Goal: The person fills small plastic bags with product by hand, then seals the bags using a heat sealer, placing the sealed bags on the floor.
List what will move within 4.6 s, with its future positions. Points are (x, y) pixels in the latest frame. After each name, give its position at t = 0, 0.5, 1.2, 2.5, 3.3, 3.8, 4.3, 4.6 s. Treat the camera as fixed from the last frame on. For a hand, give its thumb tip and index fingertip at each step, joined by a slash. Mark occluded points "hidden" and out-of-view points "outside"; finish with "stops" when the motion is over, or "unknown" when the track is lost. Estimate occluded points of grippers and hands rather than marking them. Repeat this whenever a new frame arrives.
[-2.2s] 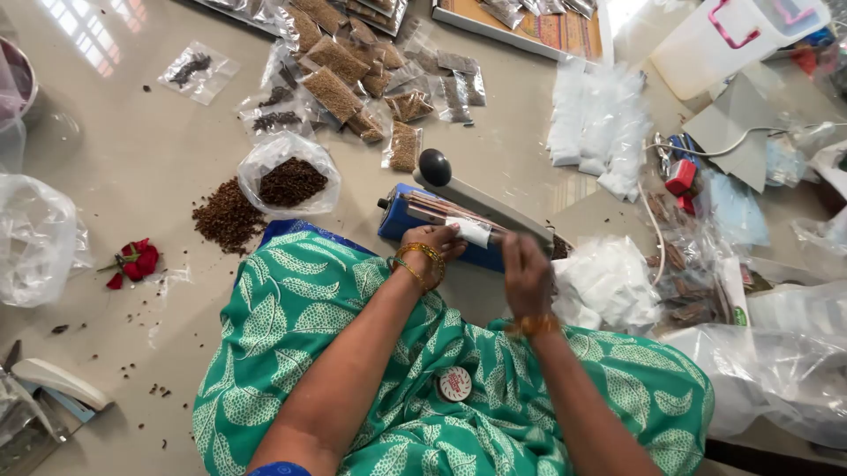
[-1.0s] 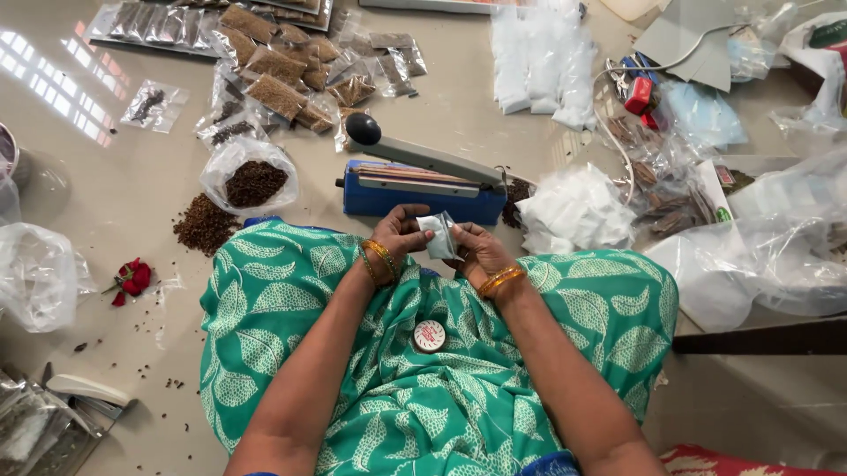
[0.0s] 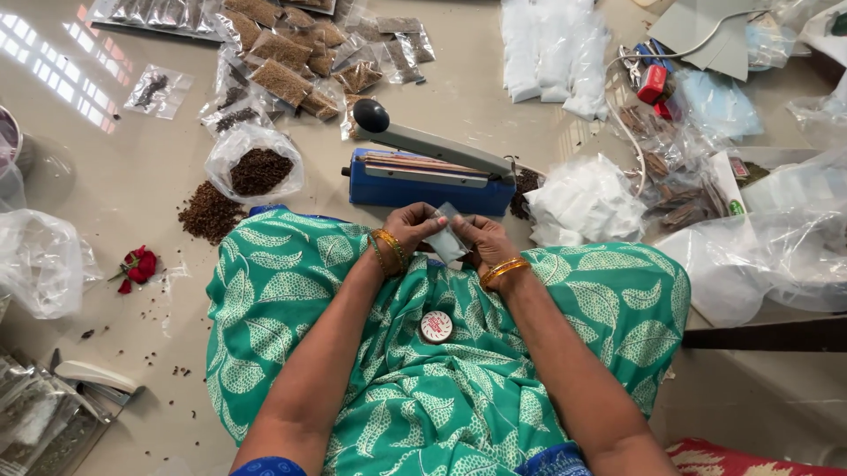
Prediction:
small bag of white powder: (447, 235) (445, 210) (440, 215) hidden hidden hidden hidden hidden
bunch of small white bags: (521, 79) (521, 79) (521, 79) (521, 79) (521, 79) (521, 79) (498, 137) (527, 132)
left hand: (442, 220)/(442, 221) (414, 192)/(425, 196) (426, 203)/(440, 192) (431, 214)/(432, 209) (460, 288)/(451, 286) unknown
right hand: (457, 222)/(456, 224) (461, 218)/(464, 221) (455, 217)/(455, 219) (562, 198)/(579, 183) (550, 188)/(542, 155) (517, 106)/(508, 44) (500, 138)/(500, 115) (532, 125)/(539, 108)

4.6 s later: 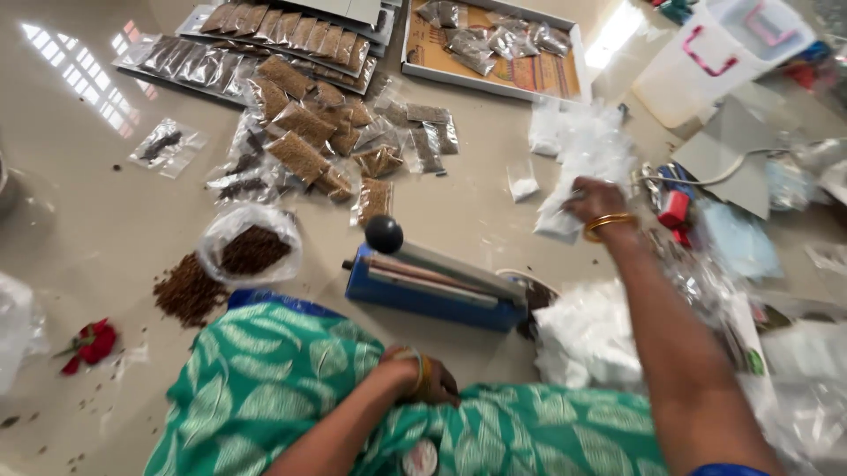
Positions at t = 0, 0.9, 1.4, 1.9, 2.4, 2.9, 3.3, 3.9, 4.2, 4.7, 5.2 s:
bunch of small white bags: (559, 218) (439, 308) stops
small bag of white powder: (523, 182) (523, 182) (521, 168) (529, 214) (472, 304) (490, 321) (483, 322) (485, 336) (488, 332) (509, 317) (488, 307)
left hand: (457, 407)/(451, 398) (468, 385)/(462, 375) (460, 401)/(451, 399) (475, 327)/(460, 287) (479, 314)/(479, 290) (466, 289)/(475, 285) (451, 275)/(462, 276) (453, 285)/(460, 284) (438, 283)/(450, 262) (457, 282)/(468, 266) (482, 276)/(479, 273)
right hand: (563, 207)/(573, 190) (504, 202)/(515, 211) (533, 162)/(529, 149) (538, 203)/(554, 204) (522, 296)/(528, 273) (513, 315)/(510, 314) (502, 330)/(495, 319) (510, 325)/(506, 321) (514, 315)/(512, 311) (542, 295)/(538, 295) (505, 295)/(502, 293)

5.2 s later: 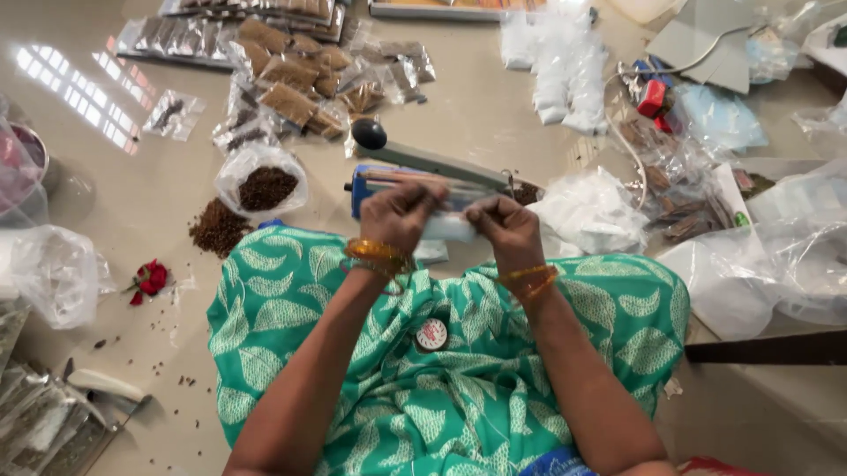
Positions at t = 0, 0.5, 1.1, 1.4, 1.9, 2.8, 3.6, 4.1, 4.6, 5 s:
small bag of white powder: (451, 218) (435, 205) (430, 211) (427, 222) (430, 216) (453, 226) (433, 213) (433, 216) (434, 220) (435, 232)
left hand: (444, 195)/(443, 196) (421, 186)/(414, 182) (417, 192)/(416, 200) (414, 207)/(411, 216) (413, 195)/(412, 217) (415, 251)/(408, 256) (411, 201)/(420, 207) (412, 204)/(418, 210) (414, 209)/(419, 217) (421, 223)/(424, 227)
right hand: (472, 215)/(470, 214) (458, 198)/(456, 200) (448, 201)/(451, 206) (442, 209)/(447, 218) (449, 200)/(452, 208) (328, 160)/(337, 137) (302, 159)/(330, 148) (364, 137)/(367, 109) (474, 213)/(467, 222) (448, 229)/(445, 230)

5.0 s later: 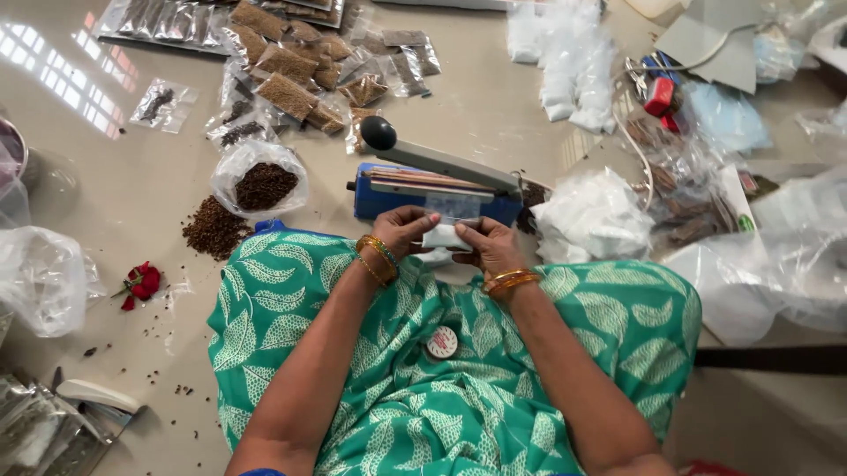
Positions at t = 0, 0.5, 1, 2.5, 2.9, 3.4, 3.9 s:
small bag of white powder: (449, 227) (502, 229) hidden hidden hidden hidden hidden
left hand: (435, 218)/(436, 222) (417, 214)/(417, 218) (420, 249)/(409, 243) (421, 203)/(423, 210) (417, 196)/(422, 211) (429, 209)/(433, 216) (411, 198)/(420, 205)
right hand: (463, 225)/(459, 226) (515, 221)/(518, 222) (453, 253)/(458, 245) (453, 207)/(453, 213) (455, 199)/(459, 205) (463, 180)/(465, 188) (307, 161)/(329, 144)

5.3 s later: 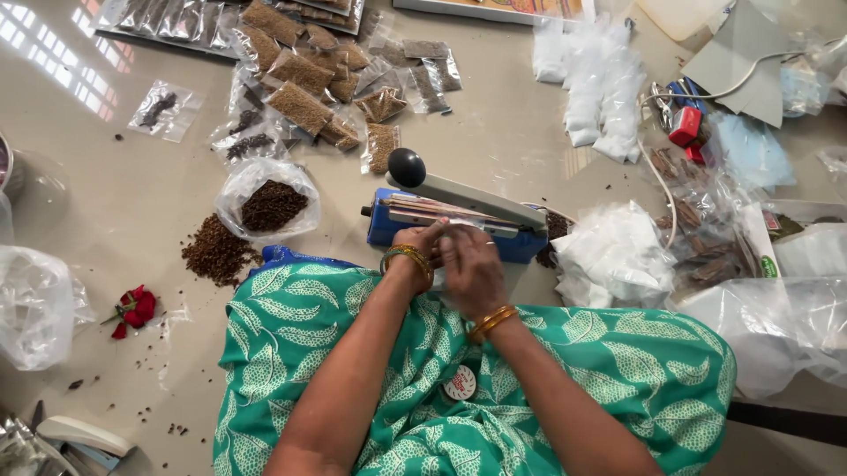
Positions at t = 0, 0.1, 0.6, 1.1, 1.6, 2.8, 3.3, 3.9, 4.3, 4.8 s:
small bag of white powder: (453, 226) (450, 230) (462, 233) (474, 235) (464, 251) hidden hidden hidden hidden hidden
left hand: (437, 221)/(442, 230) (442, 219)/(444, 231) (419, 204)/(433, 229) (455, 237)/(457, 236) (463, 265)/(462, 259) (432, 242)/(423, 242) (434, 236)/(436, 228) (427, 227)/(439, 228) (424, 244)/(415, 240) (423, 264)/(417, 256)
right hand: (443, 243)/(443, 228) (451, 243)/(460, 223) (431, 235)/(433, 208) (502, 237)/(486, 243) (474, 260)/(477, 265) (465, 251)/(469, 250) (479, 246)/(482, 243) (467, 251)/(467, 251) (443, 283)/(457, 271) (445, 270)/(449, 268)

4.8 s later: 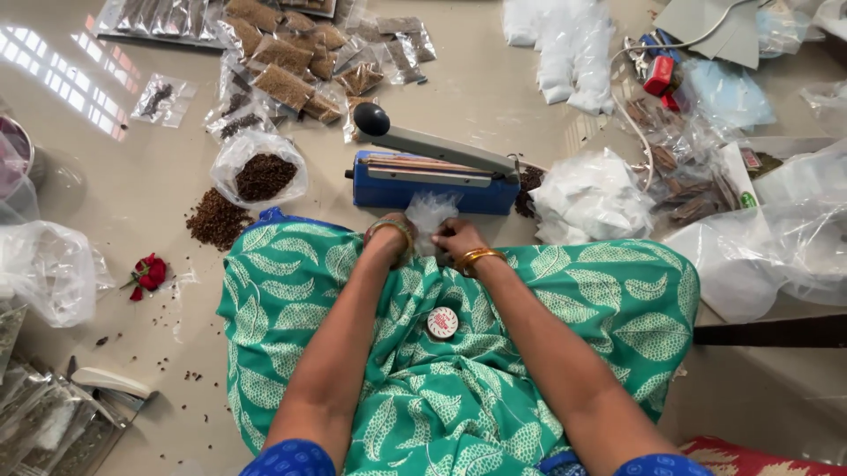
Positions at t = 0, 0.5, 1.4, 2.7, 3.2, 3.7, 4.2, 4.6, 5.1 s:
small bag of white powder: hidden (443, 207) (432, 213) (441, 199) (451, 204) (443, 204) (447, 203) (441, 200) (426, 208)
left hand: (414, 233)/(408, 227) (431, 210)/(432, 206) (421, 197)/(422, 196) (426, 193)/(431, 203) (405, 195)/(422, 199) (384, 195)/(403, 196) (391, 202)/(406, 202) (425, 191)/(433, 200) (409, 186)/(425, 209)
right hand: (434, 236)/(438, 235) (458, 204)/(460, 203) (442, 211)/(445, 209) (461, 181)/(462, 189) (316, 139)/(326, 100) (302, 145)/(328, 144) (327, 134)/(336, 105) (454, 112)/(437, 101) (417, 216)/(433, 192)

